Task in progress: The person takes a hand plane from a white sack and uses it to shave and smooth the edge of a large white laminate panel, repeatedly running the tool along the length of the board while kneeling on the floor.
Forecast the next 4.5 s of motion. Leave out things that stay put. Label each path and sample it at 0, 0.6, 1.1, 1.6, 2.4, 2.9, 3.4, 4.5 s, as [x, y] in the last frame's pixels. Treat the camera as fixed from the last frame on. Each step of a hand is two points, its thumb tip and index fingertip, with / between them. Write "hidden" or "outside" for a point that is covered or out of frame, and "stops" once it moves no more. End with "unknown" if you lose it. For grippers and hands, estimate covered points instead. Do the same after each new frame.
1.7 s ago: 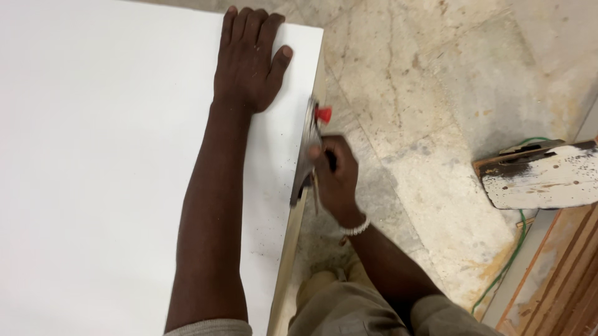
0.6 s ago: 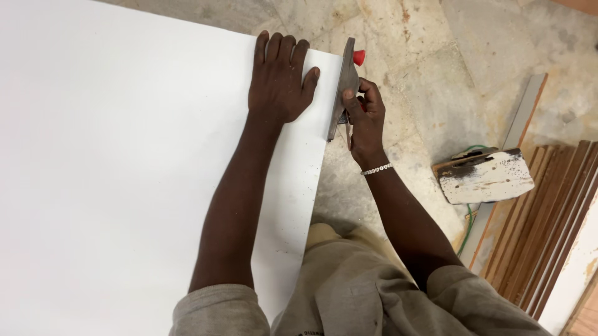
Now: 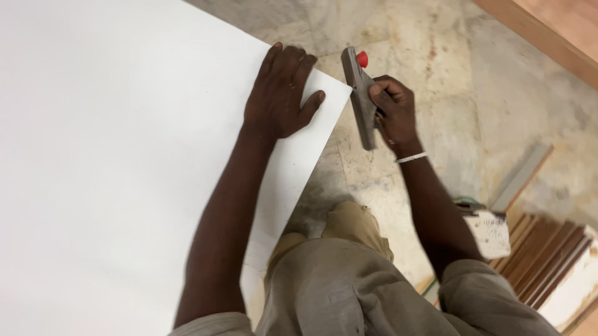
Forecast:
metal hand plane with red knob: [362, 97] [363, 82] [350, 75] [338, 64] [353, 72] [345, 75] [323, 58] [292, 40]
left hand: [317, 86]/[309, 55] [274, 47]/[236, 22] [256, 42]/[226, 24] unknown
right hand: [377, 77]/[374, 83] [359, 69]/[357, 73] [350, 70]/[351, 74] [354, 63]/[342, 66] [359, 68]/[351, 68] [341, 65]/[340, 67] [318, 51]/[321, 53] [290, 33]/[296, 37]

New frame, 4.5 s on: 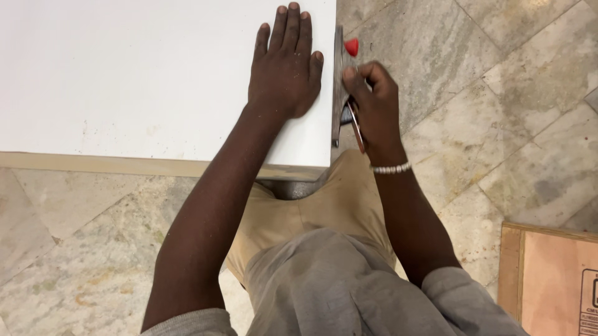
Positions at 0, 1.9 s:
metal hand plane with red knob: [343, 86] [343, 51]
left hand: [316, 52]/[301, 11] outside
right hand: [347, 79]/[348, 91] [346, 46]/[348, 55]

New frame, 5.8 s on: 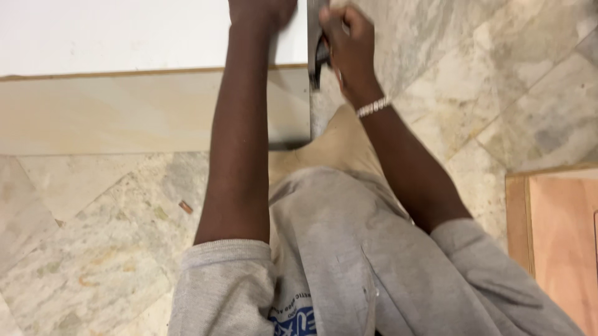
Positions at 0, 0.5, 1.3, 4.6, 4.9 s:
metal hand plane with red knob: [317, 33] [316, 37] outside outside outside
right hand: [324, 7]/[324, 23] [322, 23]/[325, 39] outside outside outside

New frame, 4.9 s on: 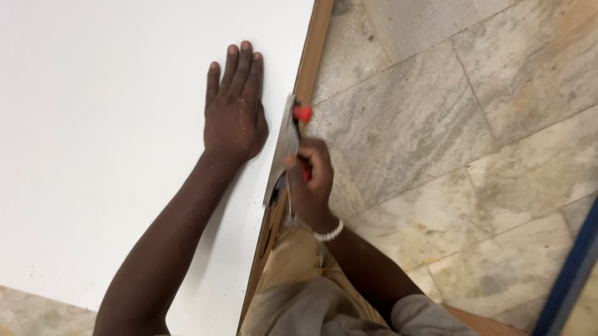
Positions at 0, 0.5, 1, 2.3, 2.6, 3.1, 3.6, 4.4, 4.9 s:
metal hand plane with red knob: [286, 151] [286, 137] [292, 123] [313, 40] [308, 62] [300, 95] [296, 116] [314, 43] [317, 24]
left hand: [250, 98]/[254, 54] [271, 23]/outside [276, 11]/outside [278, 20]/outside [281, 23]/outside [278, 30]/outside [283, 26]/outside [285, 31]/outside [288, 29]/outside
right hand: [288, 160]/[293, 153] [293, 132]/[298, 134] [295, 127]/[301, 129] [319, 35]/[317, 41] [314, 58]/[315, 62] [306, 92]/[309, 93] [300, 115]/[305, 113] [325, 27]/[325, 42] [325, 16]/[325, 30]

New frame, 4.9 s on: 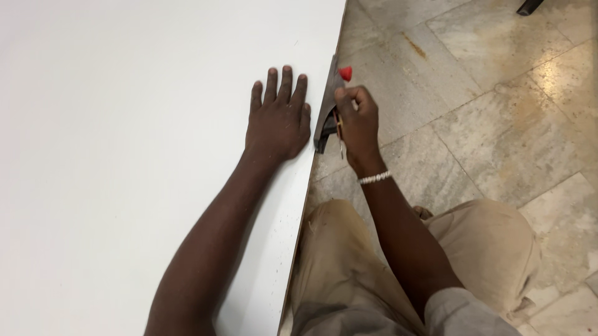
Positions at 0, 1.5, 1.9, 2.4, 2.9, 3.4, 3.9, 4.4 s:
metal hand plane with red knob: [330, 103] [326, 117] [314, 214] [318, 166] [320, 143] [328, 96] [335, 67] [335, 71]
left hand: [305, 107]/[300, 76] [302, 110]/[300, 83] [301, 107]/[300, 83] [302, 104]/[300, 77] [305, 91]/[300, 63] [307, 55]/[300, 30] [309, 35]/[300, 12] [310, 33]/[301, 10]
right hand: [337, 96]/[336, 108] [339, 108]/[337, 112] [319, 221]/[322, 216] [325, 169]/[326, 170] [325, 138]/[329, 140] [333, 98]/[336, 105] [340, 68]/[340, 73] [341, 72]/[341, 79]

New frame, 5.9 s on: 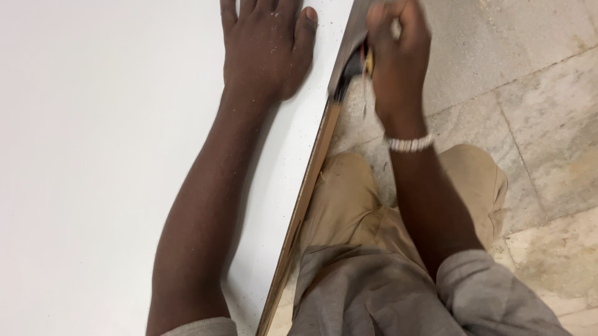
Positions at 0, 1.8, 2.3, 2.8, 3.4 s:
metal hand plane with red knob: [353, 39] [333, 135] [313, 177] [348, 92] [357, 51]
right hand: [370, 24]/[373, 32] [331, 145]/[345, 124] [314, 188]/[328, 167] [350, 100]/[357, 88] [359, 65]/[363, 57]

